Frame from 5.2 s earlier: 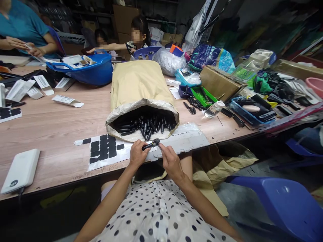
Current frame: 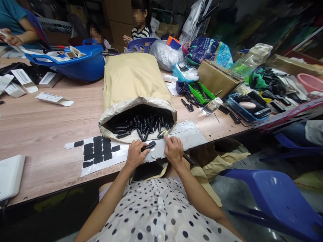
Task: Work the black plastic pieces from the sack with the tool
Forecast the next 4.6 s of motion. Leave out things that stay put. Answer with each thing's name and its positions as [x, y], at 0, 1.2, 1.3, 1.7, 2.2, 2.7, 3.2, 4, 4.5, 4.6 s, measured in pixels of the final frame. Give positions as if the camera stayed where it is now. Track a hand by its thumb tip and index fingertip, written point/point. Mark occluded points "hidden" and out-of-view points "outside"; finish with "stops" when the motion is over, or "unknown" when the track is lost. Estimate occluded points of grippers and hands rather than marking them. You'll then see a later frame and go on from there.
small hammer with black handle: [175, 148] [174, 148] [174, 148] [174, 148] [174, 148] [168, 150] [165, 152] [176, 149] stops
black plastic piece: [140, 134] [140, 134] [140, 134] [137, 133] [148, 144] [147, 144] [147, 144] [147, 144] [155, 160] [156, 170]
left hand: [148, 148]/[148, 146] [149, 151]/[149, 154] [142, 140]/[142, 142] [139, 135]/[137, 137] [147, 146]/[147, 144] [146, 146]/[147, 144] [147, 146]/[147, 144] [146, 147]/[147, 144] [154, 162]/[155, 160] [156, 171]/[156, 170]
right hand: [168, 143]/[163, 136] [166, 143]/[162, 135] [167, 142]/[162, 135] [166, 143]/[161, 135] [166, 142]/[161, 135] [163, 145]/[157, 138] [159, 147]/[153, 141] [168, 142]/[161, 138] stops

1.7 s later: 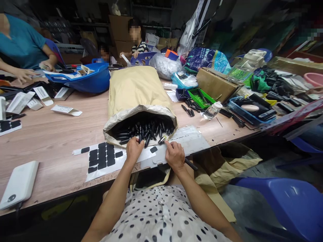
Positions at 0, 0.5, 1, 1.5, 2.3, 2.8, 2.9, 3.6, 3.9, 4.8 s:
small hammer with black handle: [177, 154] [177, 154] [171, 156] [168, 158] [178, 155] [177, 153] [178, 153] [178, 153] [178, 153] [175, 151]
black plastic piece: [140, 139] [150, 150] [150, 150] [149, 150] [149, 151] [157, 166] [158, 177] hidden hidden hidden
black plastic piece: [147, 141] [147, 141] [147, 141] [147, 141] [147, 141] [147, 141] [147, 141] [147, 141] [147, 141] [152, 151]
left hand: [142, 141]/[140, 143] [149, 152]/[150, 150] [149, 152]/[149, 150] [149, 152]/[150, 150] [149, 153]/[150, 151] [157, 168]/[158, 166] [159, 178]/[159, 177] [160, 165]/[161, 166] [149, 143]/[147, 139] [151, 153]/[152, 149]
right hand: [169, 148]/[164, 141] [169, 148]/[164, 141] [165, 151]/[159, 144] [161, 153]/[155, 147] [170, 147]/[163, 143] [169, 148]/[163, 142] [169, 148]/[163, 142] [169, 147]/[163, 142] [169, 147]/[164, 142] [171, 146]/[166, 139]

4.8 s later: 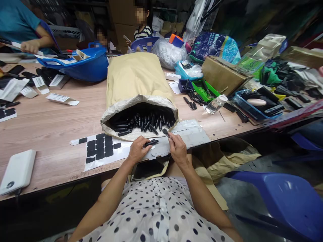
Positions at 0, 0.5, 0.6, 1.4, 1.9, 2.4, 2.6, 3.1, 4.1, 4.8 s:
small hammer with black handle: [175, 145] [169, 151] [169, 153] [172, 142] [172, 142] [171, 141] [173, 142] [172, 143] [173, 143] [173, 145]
black plastic piece: [151, 143] [151, 143] [151, 143] [150, 142] [155, 165] hidden hidden hidden hidden hidden
black plastic piece: hidden hidden hidden hidden hidden hidden hidden [144, 126] [140, 139] [149, 142]
left hand: [150, 145]/[151, 142] [150, 145]/[152, 143] [150, 145]/[152, 143] [149, 144]/[149, 142] [152, 166]/[154, 165] unknown
right hand: [170, 139]/[165, 132] [163, 146]/[157, 140] [163, 146]/[156, 140] [164, 136]/[158, 132] [162, 136]/[159, 131] [161, 136]/[160, 132] [162, 137]/[160, 132] [163, 136]/[160, 131] [163, 136]/[161, 132] [165, 137]/[162, 133]

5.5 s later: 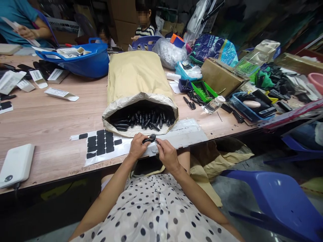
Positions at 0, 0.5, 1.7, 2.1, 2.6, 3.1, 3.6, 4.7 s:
small hammer with black handle: [166, 151] [170, 147] [177, 144] [177, 144] [177, 144] [176, 144] [177, 143] [164, 149]
black plastic piece: hidden hidden hidden hidden hidden [129, 133] [146, 138] [144, 139]
right hand: [158, 144]/[153, 139] [162, 140]/[157, 135] [166, 136]/[164, 133] [166, 136]/[165, 133] [165, 136]/[164, 134] [165, 136]/[164, 133] [166, 137]/[165, 136] [154, 142]/[149, 136]

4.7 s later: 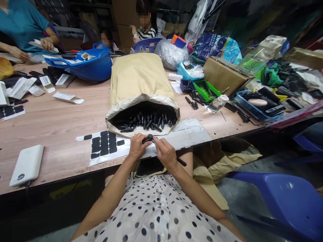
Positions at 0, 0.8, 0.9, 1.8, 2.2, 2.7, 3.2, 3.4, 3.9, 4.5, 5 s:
small hammer with black handle: [167, 150] [177, 142] [177, 141] [177, 142] [177, 141] [177, 141] [177, 142] [176, 143] [172, 149] [174, 145] [177, 141]
black plastic piece: hidden hidden hidden [127, 130] [128, 130] [133, 132] [151, 139] stops
left hand: [149, 141]/[148, 139] [149, 141]/[148, 140] [150, 142]/[149, 141] [155, 169]/[157, 168] [129, 132]/[130, 129] [132, 134]/[133, 132] [151, 140]/[152, 137] [151, 141]/[151, 138] [152, 140]/[152, 138] [152, 140]/[152, 139] [153, 143]/[152, 143]
right hand: [157, 143]/[151, 137] [167, 137]/[163, 134] [166, 137]/[163, 134] [165, 137]/[163, 133] [166, 137]/[163, 133] [165, 137]/[163, 133] [166, 136]/[164, 134] [168, 137]/[164, 132] [164, 140]/[158, 136] [164, 139]/[159, 134] [166, 137]/[163, 134]

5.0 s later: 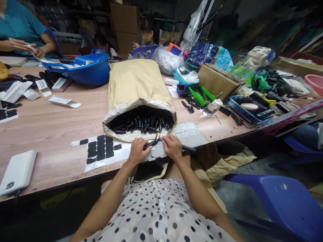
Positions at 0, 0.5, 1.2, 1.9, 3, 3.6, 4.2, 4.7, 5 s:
small hammer with black handle: [175, 145] [174, 144] [174, 144] [174, 144] [166, 151] [175, 144] stops
left hand: [150, 147]/[149, 147] [150, 173]/[149, 174] [124, 124]/[122, 124] [142, 142]/[145, 138] [145, 145]/[147, 142] [146, 144]/[146, 143] [148, 173]/[151, 172] [126, 130]/[123, 130] [125, 132]/[121, 132]
right hand: [163, 140]/[161, 138] [163, 140]/[161, 138] [163, 141]/[160, 138] [163, 140]/[160, 138] [155, 144]/[150, 140] [164, 140]/[160, 138] stops

